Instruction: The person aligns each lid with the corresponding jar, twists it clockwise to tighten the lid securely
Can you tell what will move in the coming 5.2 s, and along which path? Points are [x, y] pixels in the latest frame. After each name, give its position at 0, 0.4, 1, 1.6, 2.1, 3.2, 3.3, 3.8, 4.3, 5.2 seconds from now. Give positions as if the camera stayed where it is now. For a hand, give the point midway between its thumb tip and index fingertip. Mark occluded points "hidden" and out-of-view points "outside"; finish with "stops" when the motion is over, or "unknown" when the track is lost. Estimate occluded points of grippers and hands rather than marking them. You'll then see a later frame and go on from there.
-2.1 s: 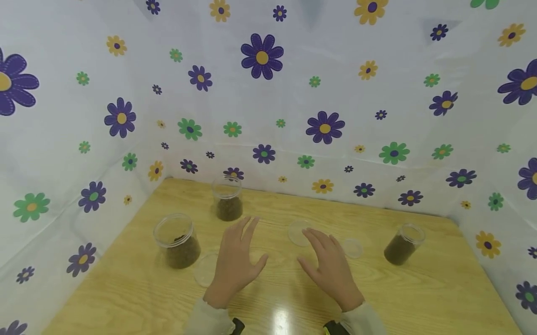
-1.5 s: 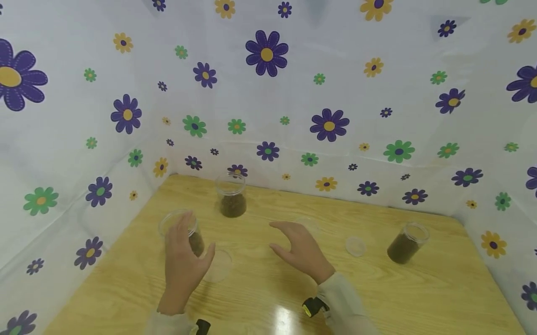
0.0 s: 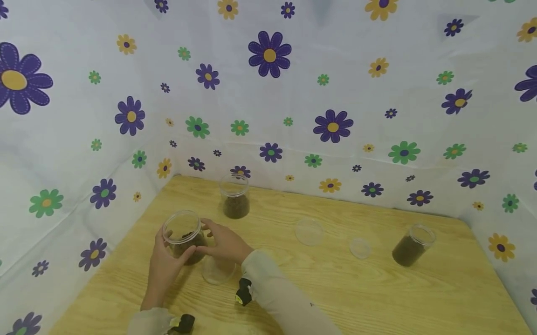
wide clear jar with dark contents: [187, 239] [190, 239] [203, 238] [202, 239] [200, 240] [205, 241] [207, 241] [219, 241] [234, 244] [268, 258]
large clear round lid: [218, 269] [218, 269] [218, 269] [224, 273] [226, 271] [248, 264] [251, 264] [263, 262] [277, 258] [306, 257]
left hand: [178, 231] [182, 231] [192, 230] [196, 232] [197, 233] [202, 235] [205, 235] [216, 237] [231, 241] [261, 256]
right hand: [194, 228] [196, 229] [213, 231] [214, 264] [217, 262] [237, 257] [239, 256] [250, 253] [264, 250] [292, 248]

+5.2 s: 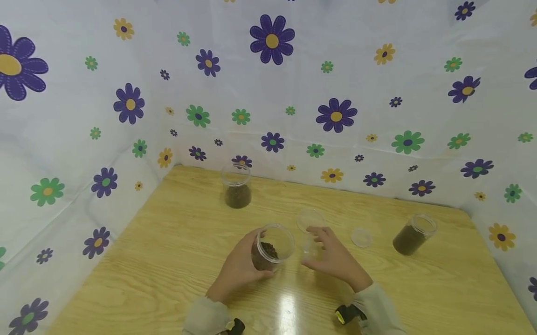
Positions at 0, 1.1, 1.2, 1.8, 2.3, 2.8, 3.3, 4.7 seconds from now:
wide clear jar with dark contents: [271, 249] [282, 249] [284, 250] [290, 252] [291, 253] [293, 253] [295, 254] [296, 257]
large clear round lid: [309, 248] [329, 239] [332, 240] [320, 239] [316, 243] [317, 244] [315, 251] [311, 254]
left hand: [262, 246] [269, 246] [270, 246] [275, 247] [276, 249] [278, 248] [281, 249] [284, 250]
right hand: [294, 239] [322, 242] [320, 236] [309, 234] [305, 236] [306, 238] [302, 245] [299, 250]

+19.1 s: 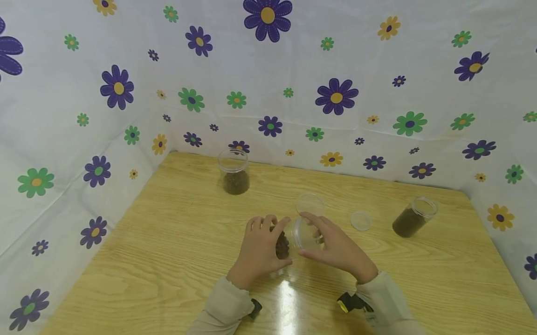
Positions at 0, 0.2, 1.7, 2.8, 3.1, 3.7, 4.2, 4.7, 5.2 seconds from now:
wide clear jar with dark contents: [294, 240] [293, 240] [293, 241] [281, 235] [271, 233] [232, 230] [211, 227] stops
large clear round lid: [308, 234] [307, 235] [307, 238] [288, 229] [275, 223] [231, 217] [207, 216] stops
left hand: [281, 236] [281, 236] [280, 236] [269, 233] [263, 230] [226, 223] [208, 222] [202, 222] [189, 219]
right hand: [290, 227] [290, 228] [288, 236] [280, 229] [268, 225] [232, 218] [211, 218] [208, 219] [222, 217]

